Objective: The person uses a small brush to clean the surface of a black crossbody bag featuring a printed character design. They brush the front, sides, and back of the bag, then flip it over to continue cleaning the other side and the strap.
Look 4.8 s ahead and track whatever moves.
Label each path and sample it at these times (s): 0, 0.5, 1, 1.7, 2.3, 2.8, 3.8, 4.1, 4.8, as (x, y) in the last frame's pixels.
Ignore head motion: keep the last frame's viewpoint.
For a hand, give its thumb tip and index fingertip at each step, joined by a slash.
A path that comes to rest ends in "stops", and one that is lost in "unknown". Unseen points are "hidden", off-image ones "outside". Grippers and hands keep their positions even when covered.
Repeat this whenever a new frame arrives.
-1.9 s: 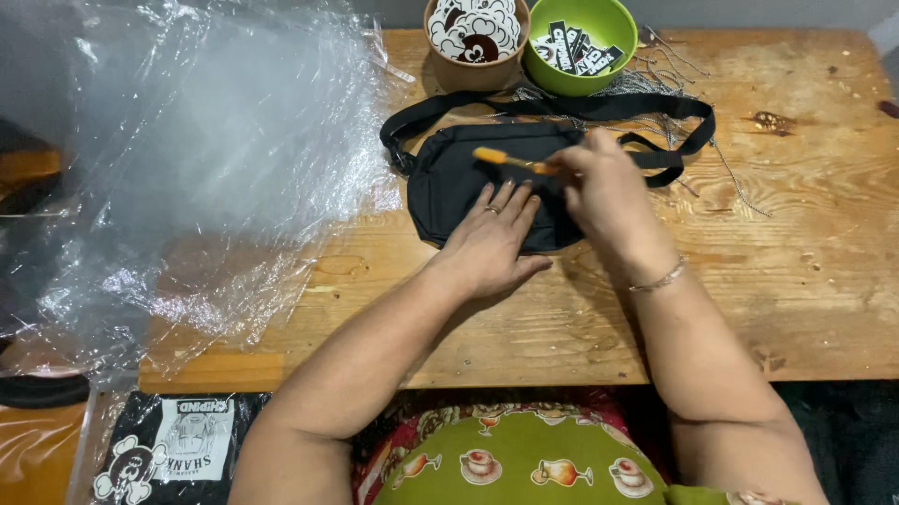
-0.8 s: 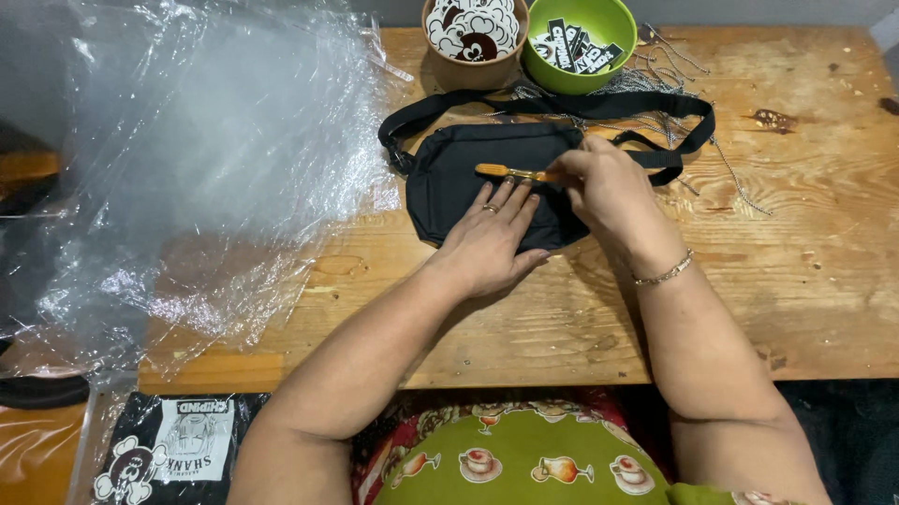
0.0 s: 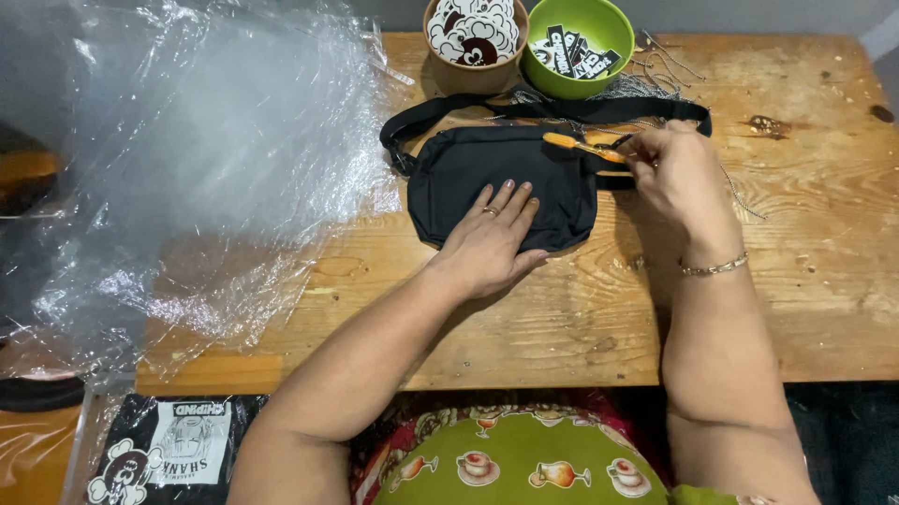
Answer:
black crossbody bag with character print: (501, 185) (502, 186) (502, 185) (496, 185) (505, 181) (534, 174) (638, 195) (659, 211) (486, 224)
orange toothbrush: (597, 150) (579, 159) (582, 137) (491, 178) (594, 133) (641, 127) (807, 95) (799, 109) (557, 174)
left hand: (546, 257)/(534, 203) (549, 261)/(535, 202) (549, 258)/(535, 202) (546, 259)/(533, 208) (545, 233)/(544, 203) (564, 246)/(572, 206) (489, 165)/(499, 184) (490, 158)/(547, 179) (453, 148)/(523, 158)
right hand: (633, 167)/(625, 155) (612, 169)/(606, 166) (616, 159)/(608, 149) (521, 184)/(510, 181) (612, 155)/(620, 143) (632, 147)/(639, 172) (729, 180)/(723, 167) (742, 188)/(740, 191) (545, 213)/(558, 182)

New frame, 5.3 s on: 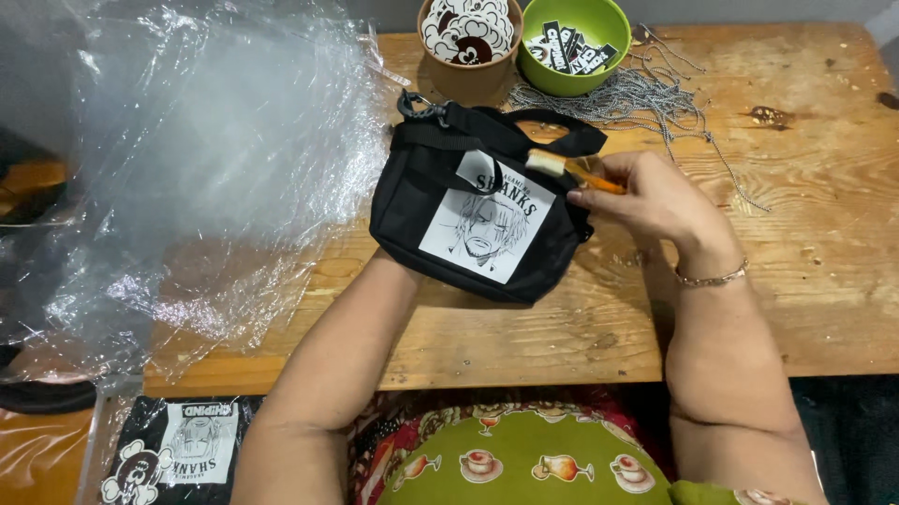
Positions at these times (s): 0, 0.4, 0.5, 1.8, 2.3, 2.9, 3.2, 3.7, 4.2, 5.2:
black crossbody bag with character print: (480, 215) (487, 222) (488, 224) (479, 245) (528, 236) (516, 215) (527, 220) (528, 237) (529, 234) (516, 223)
orange toothbrush: (582, 174) (589, 136) (572, 136) (575, 185) (647, 133) (713, 150) (763, 75) (615, 126) (562, 159) (553, 148)
left hand: (402, 183)/(459, 183) (384, 192)/(443, 188) (384, 195)/(443, 191) (418, 131)/(485, 122) (444, 154)/(483, 142) (439, 151)/(459, 138) (461, 168)/(464, 140) (507, 201)/(428, 121) (436, 148)/(436, 123) (503, 206)/(475, 163)
right hand: (573, 211)/(588, 217) (579, 150)/(583, 176) (551, 150)/(553, 176) (584, 163)/(602, 215) (602, 201)/(602, 189) (670, 219)/(652, 201) (741, 104)/(753, 105) (622, 152)/(622, 122) (568, 194)/(578, 170) (577, 168)/(573, 155)

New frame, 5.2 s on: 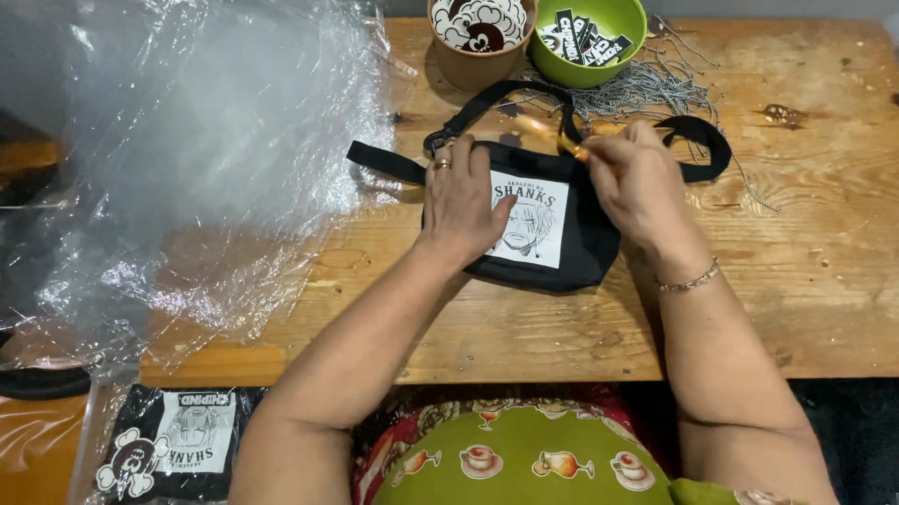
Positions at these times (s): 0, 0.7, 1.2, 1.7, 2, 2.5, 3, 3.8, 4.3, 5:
orange toothbrush: (565, 142) (617, 185) (562, 179) (511, 175) (591, 170) (536, 166) (522, 174) (573, 176) (598, 185) (591, 226)
left hand: (511, 199)/(485, 154) (527, 202)/(481, 123) (527, 198)/(481, 122) (519, 194)/(478, 124) (521, 191)/(474, 126) (520, 191)/(475, 128) (517, 186)/(477, 145) (516, 187)/(478, 146) (513, 187)/(496, 143) (507, 183)/(496, 142)
right hand: (589, 164)/(584, 150) (640, 200)/(635, 188) (590, 190)/(583, 189) (526, 197)/(522, 183) (617, 186)/(614, 180) (555, 185)/(547, 182) (541, 196)/(536, 185) (604, 192)/(592, 182) (624, 193)/(614, 188) (622, 225)/(610, 223)

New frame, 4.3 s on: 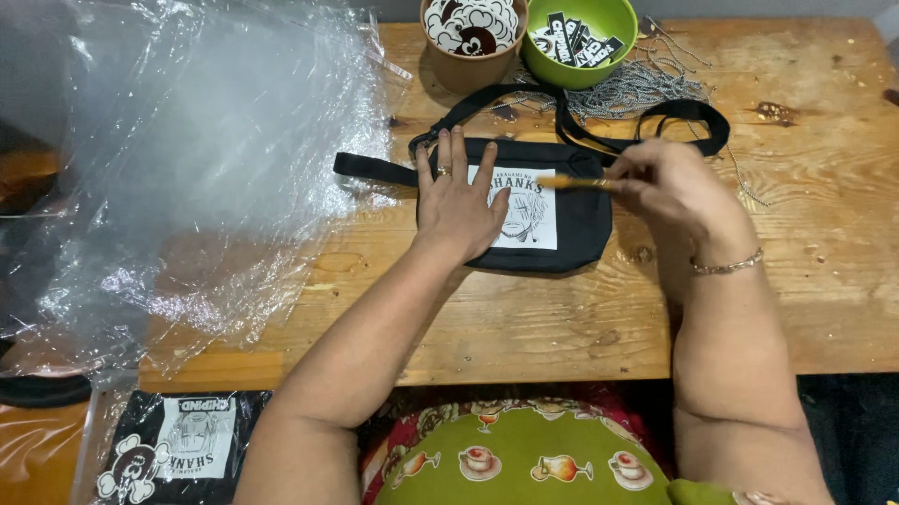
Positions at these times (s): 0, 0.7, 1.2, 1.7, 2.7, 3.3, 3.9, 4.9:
orange toothbrush: (593, 184) (586, 224) (537, 193) (507, 171) (524, 167) (549, 168) (555, 175) (596, 225)
left hand: (508, 188)/(490, 144) (502, 183)/(490, 143) (496, 158)/(470, 131) (462, 147)/(447, 108) (495, 152)/(456, 119) (511, 183)/(479, 139) (510, 187)/(479, 142) (510, 167)/(480, 140)
right hand: (618, 191)/(609, 186) (617, 223)/(605, 222) (561, 199)/(556, 189) (527, 189)/(509, 169) (553, 191)/(534, 180) (583, 182)/(566, 168) (593, 189)/(573, 173) (636, 225)/(619, 221)

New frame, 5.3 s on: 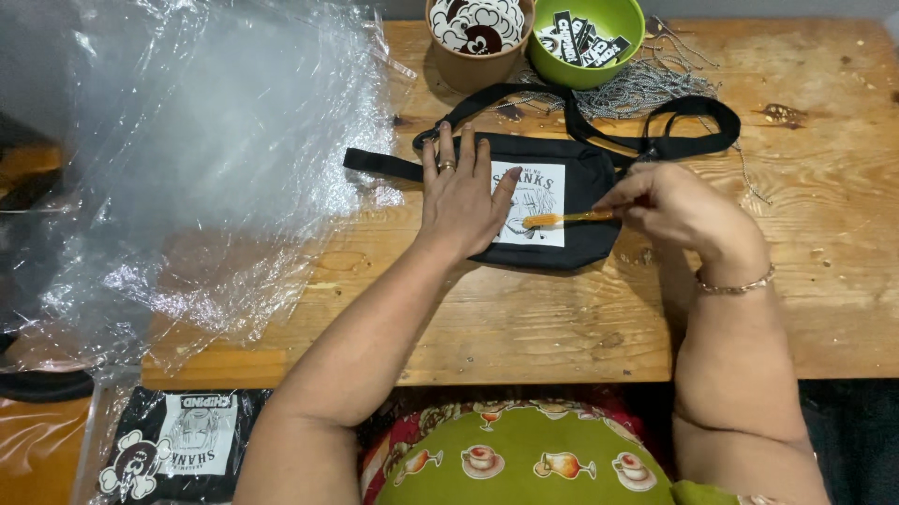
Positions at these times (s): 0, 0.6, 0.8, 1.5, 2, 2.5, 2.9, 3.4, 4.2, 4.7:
black crossbody bag with character print: (523, 201) (523, 201) (524, 201) (523, 203) (520, 203) (527, 228) stops
orange toothbrush: (577, 217) (607, 140) (566, 182) (593, 138) (562, 107) (576, 115) (634, 164) (644, 156) (660, 106) (620, 114)
left hand: (517, 171)/(486, 140) (523, 172)/(484, 147) (523, 172)/(486, 146) (515, 191)/(482, 139) (508, 176)/(475, 129) (494, 165)/(480, 158) (489, 158)/(480, 160) (498, 158)/(489, 159) (504, 161)/(488, 140) (503, 167)/(489, 150)
right hand: (619, 219)/(597, 213) (638, 165)/(622, 151) (603, 194)/(582, 182) (598, 147)/(606, 142) (564, 123)/(577, 118) (584, 131)/(591, 129) (662, 172)/(661, 170) (665, 149)/(666, 163) (680, 133)/(684, 129) (611, 145)/(632, 118)

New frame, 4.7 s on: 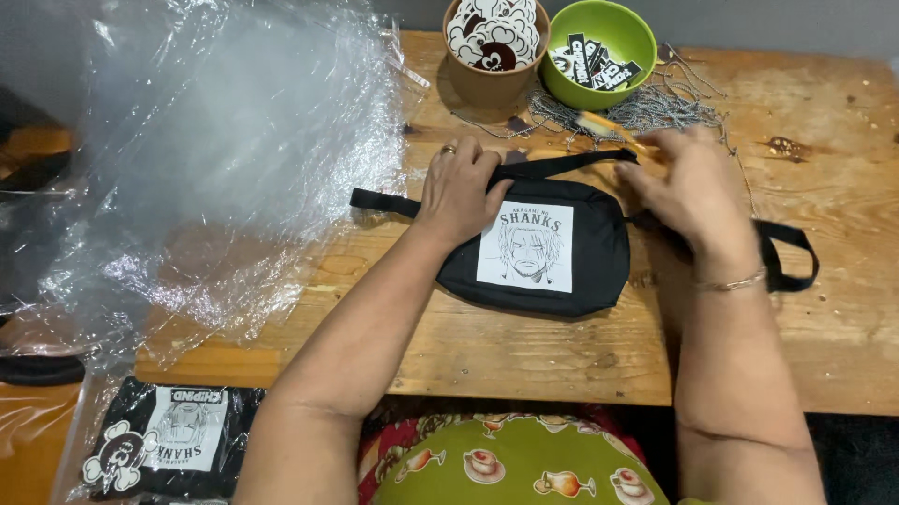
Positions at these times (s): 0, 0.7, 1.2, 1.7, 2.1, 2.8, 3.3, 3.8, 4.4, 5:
black crossbody bag with character print: (532, 245) (534, 247) (548, 282) (548, 285) (546, 285) (546, 280) (546, 281) (545, 279) (538, 251) (534, 242)
orange toothbrush: (628, 139) (614, 140) (619, 163) (656, 128) (567, 115) (579, 134) (605, 159) (562, 159) (574, 187) (628, 198)
left hand: (509, 182)/(496, 164) (509, 194)/(499, 169) (531, 223)/(530, 199) (532, 227)/(529, 200) (531, 225)/(529, 198) (528, 221)/(522, 199) (529, 222)/(523, 199) (527, 222)/(524, 197) (503, 182)/(500, 156) (521, 165)/(496, 148)
right hand: (617, 169)/(639, 143) (627, 155)/(629, 140) (643, 170)/(633, 161) (683, 145)/(664, 129) (575, 135)/(575, 118) (596, 149)/(584, 152) (625, 175)/(617, 162) (579, 183)/(563, 165) (598, 200)/(581, 189) (658, 204)/(644, 197)

